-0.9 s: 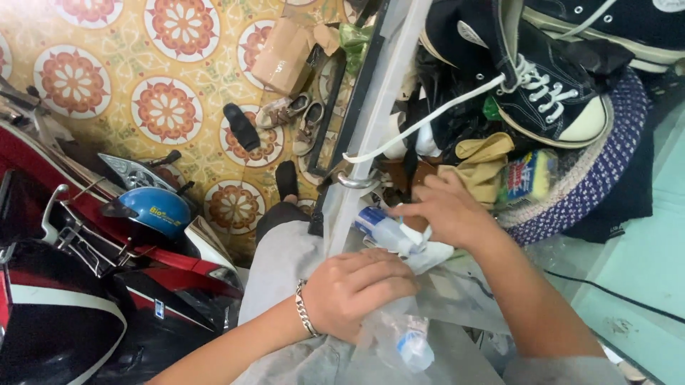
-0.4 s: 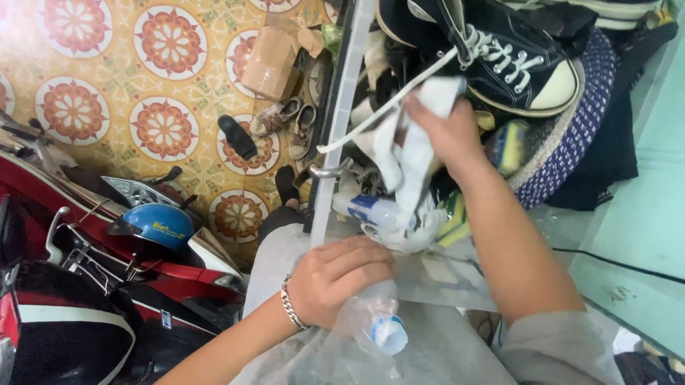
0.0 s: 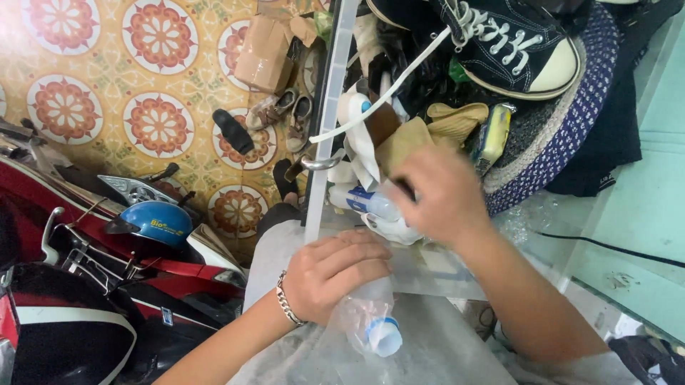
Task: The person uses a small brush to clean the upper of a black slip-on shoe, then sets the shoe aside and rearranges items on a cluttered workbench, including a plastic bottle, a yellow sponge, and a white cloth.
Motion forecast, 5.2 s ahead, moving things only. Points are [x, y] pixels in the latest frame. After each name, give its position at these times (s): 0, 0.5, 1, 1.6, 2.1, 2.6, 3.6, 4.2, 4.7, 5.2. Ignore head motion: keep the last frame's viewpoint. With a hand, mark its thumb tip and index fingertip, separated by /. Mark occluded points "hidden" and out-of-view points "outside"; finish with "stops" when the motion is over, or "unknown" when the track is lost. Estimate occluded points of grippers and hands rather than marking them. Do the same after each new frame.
clear plastic bottle with crumpled plastic film: [369, 313] [366, 323] [371, 321] [372, 314] [373, 315] [372, 312] [378, 314] [376, 306] [374, 308] [385, 306]
small white bottle with blue label: [366, 201] [388, 176] [351, 157] stops
crumpled white cloth: [394, 228] [394, 228] [391, 216] [386, 168] [361, 188] stops
plastic-wrapped yellow sponge pack: hidden hidden hidden [454, 230] [418, 223] [432, 167] [368, 106] stops
loose yellow sponge: hidden hidden hidden hidden hidden [452, 234] [417, 135] [416, 69] stops
purple patterned woven mat: [578, 123] [578, 123] [578, 123] [578, 123] [578, 123] [578, 123] [578, 123] [578, 123] [578, 123] [552, 150]
left hand: [378, 301]/[389, 267] [373, 285]/[389, 276] [382, 299]/[393, 273] [386, 289]/[395, 272] [391, 294]/[401, 272] [395, 292]/[402, 269] [397, 302]/[406, 272] [406, 293]/[399, 268] [410, 298]/[400, 273] [419, 303]/[411, 274]
right hand: [385, 184]/[398, 176] [390, 185]/[396, 168] [400, 234]/[384, 203] [385, 194]/[377, 177] [411, 244]/[411, 193] [433, 161]/[433, 141] [468, 166]/[458, 135] [446, 234]/[451, 231] [518, 249]/[525, 276] [437, 238]/[452, 202]

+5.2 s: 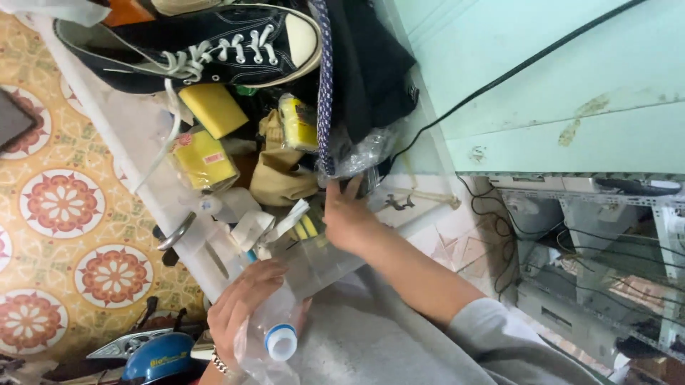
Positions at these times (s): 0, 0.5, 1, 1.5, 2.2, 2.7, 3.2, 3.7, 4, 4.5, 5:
clear plastic bottle with crumpled plastic film: [273, 324] [278, 312] [272, 295] [262, 302] [260, 309] [257, 314] [259, 308] [256, 306] [258, 299] [256, 304] [269, 286]
blue bottle cap: hidden hidden hidden hidden hidden [367, 253] [316, 298] [293, 324] [295, 320] [299, 315] [296, 331]
clear bubble wrap: [362, 152] [373, 147] [371, 151] [376, 150] [372, 151] [362, 176] stops
left hand: [308, 298]/[281, 281] [310, 296]/[285, 274] [313, 303]/[280, 263] [298, 320]/[275, 270] [294, 330]/[274, 281] [292, 330]/[273, 291] [290, 328]/[278, 307] [293, 328]/[287, 303] [291, 323]/[290, 297] [294, 326]/[291, 295] [298, 309]/[292, 281]
right hand: [337, 221]/[333, 183] [362, 178]/[350, 181] [356, 181]/[362, 173] [368, 187]/[366, 180] [358, 181]/[363, 164] [352, 263]/[351, 227] [330, 293]/[309, 274] [285, 327]/[266, 293] [272, 339]/[248, 312] [296, 327]/[295, 306] [295, 332]/[282, 327]

